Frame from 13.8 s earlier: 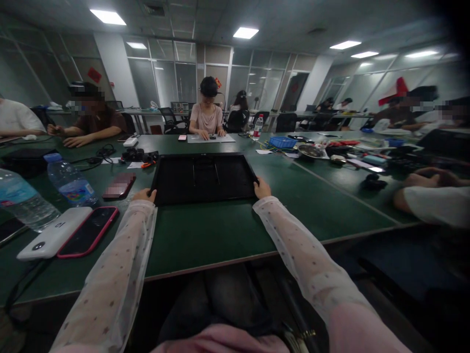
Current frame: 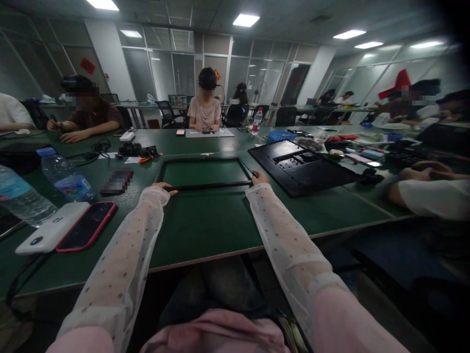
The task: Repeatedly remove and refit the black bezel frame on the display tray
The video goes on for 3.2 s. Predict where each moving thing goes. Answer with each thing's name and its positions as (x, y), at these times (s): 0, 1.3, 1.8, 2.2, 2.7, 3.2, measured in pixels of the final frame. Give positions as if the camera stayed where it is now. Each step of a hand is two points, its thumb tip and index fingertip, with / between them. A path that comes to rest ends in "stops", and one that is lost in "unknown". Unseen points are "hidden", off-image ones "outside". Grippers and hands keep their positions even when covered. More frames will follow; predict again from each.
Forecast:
black bezel frame: (206, 174) (194, 135) (182, 124) (179, 116) (200, 138) (202, 166)
black display tray: (300, 167) (300, 164) (265, 166) (235, 168) (202, 170) (202, 170)
left hand: (175, 192)/(171, 189) (162, 175)/(159, 177) (156, 172)/(154, 177) (152, 168)/(149, 173) (163, 176)/(155, 174) (171, 186)/(164, 183)
right hand: (253, 178)/(251, 171) (294, 180)/(311, 179) unknown

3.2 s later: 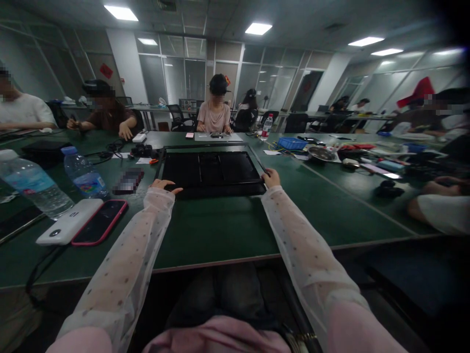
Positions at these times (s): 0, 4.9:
left hand: (181, 188)/(174, 184) (165, 187)/(162, 186)

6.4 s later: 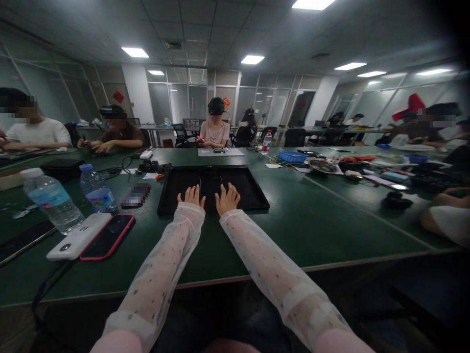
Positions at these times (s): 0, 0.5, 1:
left hand: (201, 197)/(197, 186) (203, 202)/(204, 194) (205, 201)/(206, 196)
right hand: (219, 193)/(223, 185) (210, 198)/(212, 193) (212, 202)/(213, 195)

